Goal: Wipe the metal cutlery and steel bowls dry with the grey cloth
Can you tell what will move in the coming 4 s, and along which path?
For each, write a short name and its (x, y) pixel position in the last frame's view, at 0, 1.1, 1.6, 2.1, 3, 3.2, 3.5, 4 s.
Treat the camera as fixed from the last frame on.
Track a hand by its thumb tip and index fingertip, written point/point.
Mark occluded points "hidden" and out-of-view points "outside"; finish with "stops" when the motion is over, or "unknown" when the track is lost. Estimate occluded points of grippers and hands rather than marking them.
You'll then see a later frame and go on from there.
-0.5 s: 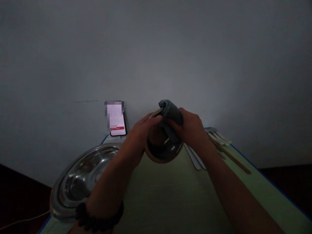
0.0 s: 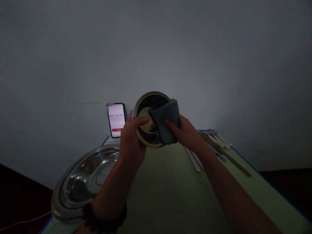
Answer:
small steel bowl: (153, 120) (163, 140) (159, 120) (162, 127) (169, 132) (169, 132) (161, 130) (166, 131)
grey cloth: (166, 120) (171, 117) (169, 112) (173, 118) (179, 142) (176, 148) (164, 119) (174, 119)
right hand: (164, 121)/(166, 120) (168, 123)/(174, 120) (170, 117)/(178, 102) (167, 126)/(164, 117) (164, 128)/(168, 135) (163, 130)/(163, 136) (164, 122)/(157, 124) (163, 122)/(160, 116)

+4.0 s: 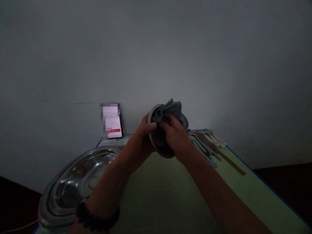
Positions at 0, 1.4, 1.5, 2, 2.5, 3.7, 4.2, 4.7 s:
small steel bowl: (161, 131) (153, 126) (155, 128) (144, 122) (142, 115) (159, 124) (154, 128) hidden
grey cloth: (170, 119) (161, 119) (162, 119) (142, 128) (167, 114) (166, 127) (160, 130) (164, 140)
left hand: (156, 123)/(161, 110) (136, 110)/(153, 108) (140, 111)/(157, 110) (126, 105)/(145, 108) (132, 109)/(138, 99) (159, 117)/(156, 103) (149, 112)/(153, 107) unknown
right hand: (159, 122)/(156, 116) (166, 135)/(153, 126) (162, 132)/(149, 121) (153, 142)/(145, 143) (170, 123)/(162, 116) (169, 126)/(168, 124) (162, 133)/(150, 124) (162, 135)/(151, 121)

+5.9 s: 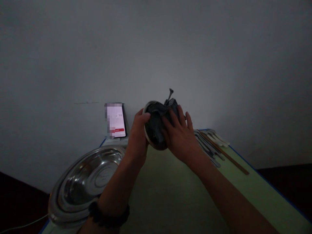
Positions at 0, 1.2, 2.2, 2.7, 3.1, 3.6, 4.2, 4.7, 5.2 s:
small steel bowl: hidden (155, 118) (169, 140) (166, 144) (161, 142) (161, 139) (162, 143) stops
grey cloth: (162, 120) (165, 122) (174, 134) (172, 135) (165, 139) (168, 139) stops
right hand: (162, 131)/(160, 117) (163, 118)/(165, 127) (174, 138)/(173, 134) (173, 137)/(176, 136) (167, 137)/(169, 140) (167, 135)/(169, 142) (170, 136)/(173, 133) stops

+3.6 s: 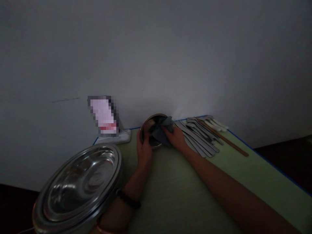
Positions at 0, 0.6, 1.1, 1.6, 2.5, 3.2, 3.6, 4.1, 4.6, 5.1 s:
grey cloth: (163, 130) (165, 128) (165, 129) (164, 129) (165, 129) (161, 130) (166, 125) stops
left hand: (147, 132)/(145, 125) (149, 134)/(147, 127) (149, 134)/(146, 128) (149, 134)/(147, 129) (150, 134)/(147, 129) (145, 134)/(143, 128) (149, 135)/(146, 129) (149, 132)/(151, 128) stops
right hand: (162, 126)/(164, 134) (165, 127)/(167, 124) (164, 127)/(167, 125) (164, 127)/(166, 125) (164, 127)/(167, 126) (161, 129)/(163, 129) (167, 126)/(167, 124) (170, 129)/(168, 124) (167, 127)/(168, 123) (166, 126)/(168, 124)

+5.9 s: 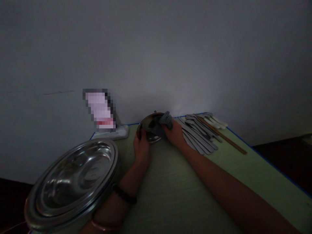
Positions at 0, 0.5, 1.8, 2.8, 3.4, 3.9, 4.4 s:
right hand: (162, 123)/(164, 124) (161, 123)/(163, 124) (162, 123)/(164, 123) (162, 123)/(164, 124) (162, 122)/(168, 134) (162, 122)/(167, 135) (161, 124)/(163, 130)

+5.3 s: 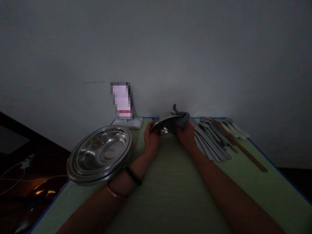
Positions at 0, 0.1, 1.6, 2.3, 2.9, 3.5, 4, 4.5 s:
small steel bowl: (167, 124) (166, 123) (170, 126) (172, 124) (173, 124) (185, 90) (168, 95) (146, 79)
grey cloth: (180, 120) (175, 122) (180, 119) (180, 119) (183, 112) (247, 65) (194, 82) (175, 84)
left hand: (158, 127)/(158, 122) (157, 127)/(157, 121) (163, 126)/(162, 119) (169, 127)/(164, 119) (172, 128)/(164, 115) (179, 65)/(183, 55) (156, 86)/(161, 54) (129, 66)/(125, 49)
right hand: (175, 122)/(176, 118) (173, 122)/(173, 122) (178, 120)/(185, 112) (181, 118)/(183, 114) (182, 115)/(185, 111) (216, 80)/(229, 65) (193, 86)/(195, 78) (180, 90)/(184, 86)

